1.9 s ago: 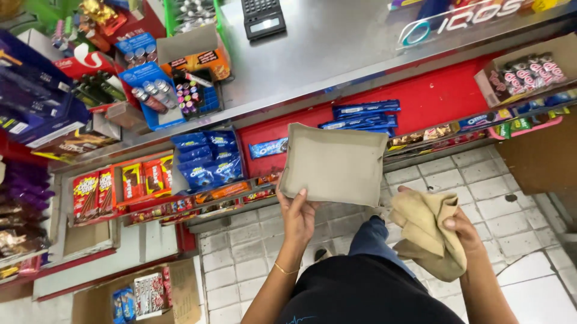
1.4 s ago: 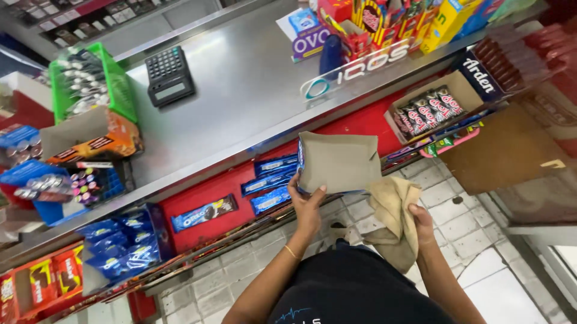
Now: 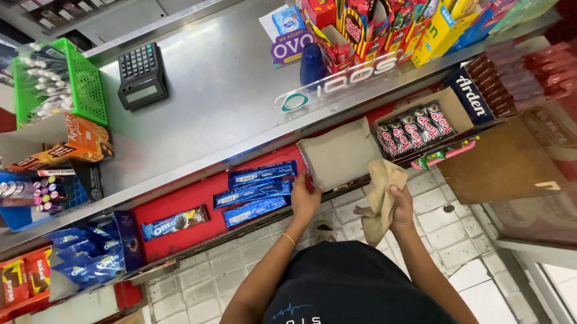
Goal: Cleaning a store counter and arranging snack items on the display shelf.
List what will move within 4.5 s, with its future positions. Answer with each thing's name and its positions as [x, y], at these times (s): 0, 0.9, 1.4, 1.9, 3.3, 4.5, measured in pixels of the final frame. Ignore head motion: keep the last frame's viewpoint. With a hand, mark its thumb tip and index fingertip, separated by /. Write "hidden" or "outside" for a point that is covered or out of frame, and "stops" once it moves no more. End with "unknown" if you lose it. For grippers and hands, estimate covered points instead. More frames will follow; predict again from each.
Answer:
beige cleaning cloth: [380, 198] [403, 187] [364, 187] [296, 210] [230, 214] [226, 256]
blue and brown Oreo pack: [175, 222] [175, 222] [187, 229] [190, 228] [227, 252] [213, 213]
left hand: [319, 189]/[307, 171] [293, 185]/[293, 183] [200, 231]/[198, 221] [196, 229]/[189, 214] [204, 214]/[236, 218] [190, 207]/[199, 197]
right hand: [394, 190]/[393, 179] [432, 176]/[416, 161] [394, 172]/[366, 171] [314, 190]/[295, 185] [217, 234]/[207, 224] [227, 276]/[214, 269]

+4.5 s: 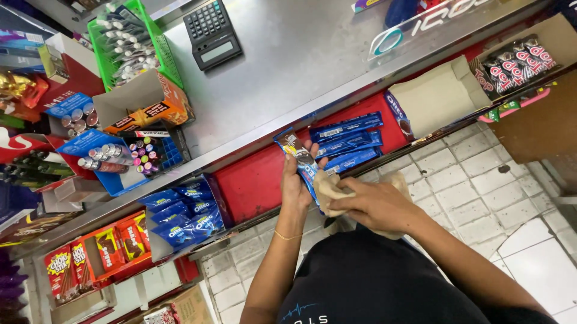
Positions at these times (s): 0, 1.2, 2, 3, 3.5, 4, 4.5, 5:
cardboard Oreo display tray: [436, 99] [436, 99] [436, 99] [436, 99] [428, 108] [346, 131] [281, 171] [264, 160]
beige cleaning cloth: [347, 196] [436, 206] [568, 157] [560, 144] [547, 144] [492, 99] [435, 84] [435, 86]
blue and brown Oreo pack: [303, 165] [372, 134] [424, 128] [439, 121] [437, 126] [368, 146] [305, 182] [285, 170]
left hand: [288, 154]/[295, 146] [369, 111]/[361, 103] [437, 122]/[439, 114] [449, 106]/[443, 92] [398, 134]/[394, 134] [333, 171]/[319, 162] [274, 216]/[257, 206] [253, 203]/[242, 194]
right hand: [350, 215]/[334, 209] [416, 201]/[406, 190] [569, 151]/[560, 135] [562, 137]/[551, 122] [564, 129]/[549, 112] [531, 77]/[520, 73] [453, 70]/[460, 64] [458, 76]/[468, 70]

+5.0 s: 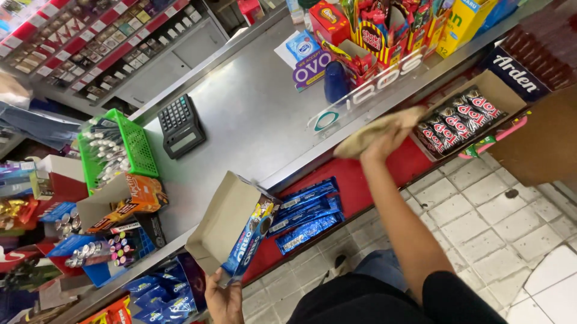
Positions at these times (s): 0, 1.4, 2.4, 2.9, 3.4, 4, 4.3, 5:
cardboard Oreo display tray: [231, 228] [197, 242] [264, 184] [265, 197] [245, 219] [231, 242] [226, 247] [228, 253]
beige cleaning cloth: [374, 133] [303, 176] [442, 105] [449, 109] [413, 107] [328, 150] [372, 133] [383, 124]
blue and brown Oreo pack: [246, 238] [214, 249] [285, 186] [287, 198] [264, 220] [245, 242] [241, 245] [241, 250]
left hand: [221, 275]/[211, 266] [194, 292]/[196, 279] [262, 228]/[261, 227] [268, 241]/[263, 235] [248, 264]/[243, 262] [234, 284]/[231, 279] [230, 291]/[225, 281] [231, 297]/[229, 295]
right hand: [391, 123]/[401, 114] [318, 158]/[316, 157] [448, 83]/[452, 68] [435, 86]/[429, 85] [383, 87]/[399, 88] [306, 138]/[313, 141] [349, 118]/[345, 118] [362, 110]/[368, 109]

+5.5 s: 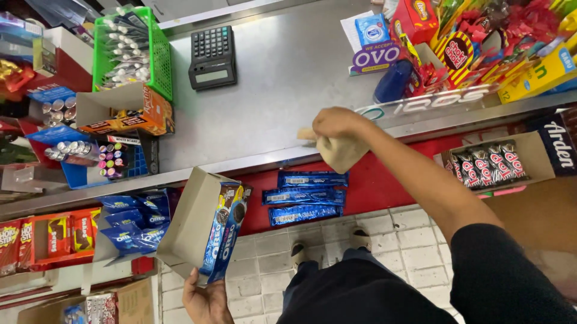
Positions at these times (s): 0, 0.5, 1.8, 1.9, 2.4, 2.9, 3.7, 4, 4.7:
cardboard Oreo display tray: [203, 227] [191, 259] [188, 256] [183, 258] [161, 271] [150, 293] [124, 300] [140, 304] outside
beige cleaning cloth: [338, 149] [342, 114] [343, 147] [288, 155] [323, 128] [257, 165] [276, 138] [311, 90] [183, 157]
blue and brown Oreo pack: [218, 229] [207, 259] [196, 251] [191, 252] [168, 265] [159, 287] [130, 293] [146, 297] [136, 323]
left hand: [195, 273]/[194, 263] [191, 312]/[183, 294] [183, 311]/[176, 289] [178, 316]/[170, 293] outside/[146, 310] outside outside outside outside
right hand: [323, 128]/[324, 135] [326, 104]/[330, 108] [339, 155]/[334, 135] [288, 171]/[278, 149] [310, 116]/[318, 115] [238, 166]/[243, 159] [267, 124]/[268, 110] [288, 95]/[290, 85] [175, 168]/[185, 169]

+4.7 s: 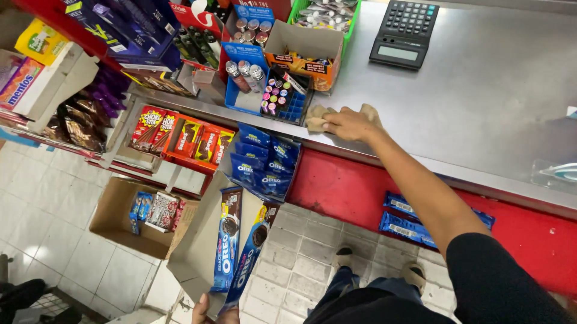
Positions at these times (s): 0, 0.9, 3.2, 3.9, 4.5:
cardboard Oreo display tray: [223, 243] [227, 245] [226, 231] [229, 232] [221, 233]
beige cleaning cloth: [338, 119] [348, 129] [338, 130] [340, 119] [355, 161]
blue and brown Oreo pack: [227, 239] [231, 240] [230, 230] [235, 230] [226, 229]
left hand: [208, 301]/[203, 277] [208, 306]/[202, 283] [206, 288]/[201, 269] [212, 287]/[209, 269] [201, 291]/[199, 270]
right hand: [326, 124]/[331, 130] [334, 120]/[324, 117] [325, 110]/[320, 100] [323, 121]/[316, 127] [341, 143]/[330, 138]

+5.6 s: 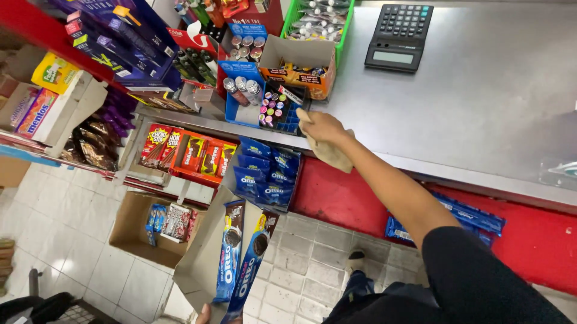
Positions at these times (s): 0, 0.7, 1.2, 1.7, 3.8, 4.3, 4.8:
cardboard Oreo display tray: [225, 254] [233, 239] [222, 246] [211, 254] hidden hidden [236, 253]
beige cleaning cloth: [328, 148] [409, 127] [328, 130] [449, 146] [348, 151] [334, 133] [351, 228]
blue and brown Oreo pack: [230, 251] [239, 235] [228, 242] [217, 250] hidden hidden [242, 250]
left hand: [203, 297]/[205, 280] [210, 285]/[209, 266] unknown
right hand: [304, 127]/[306, 122] [385, 124]/[387, 114] [314, 124]/[312, 120] [439, 123]/[437, 126] [317, 143]/[316, 136] [317, 113]/[319, 119] [349, 217]/[340, 210]

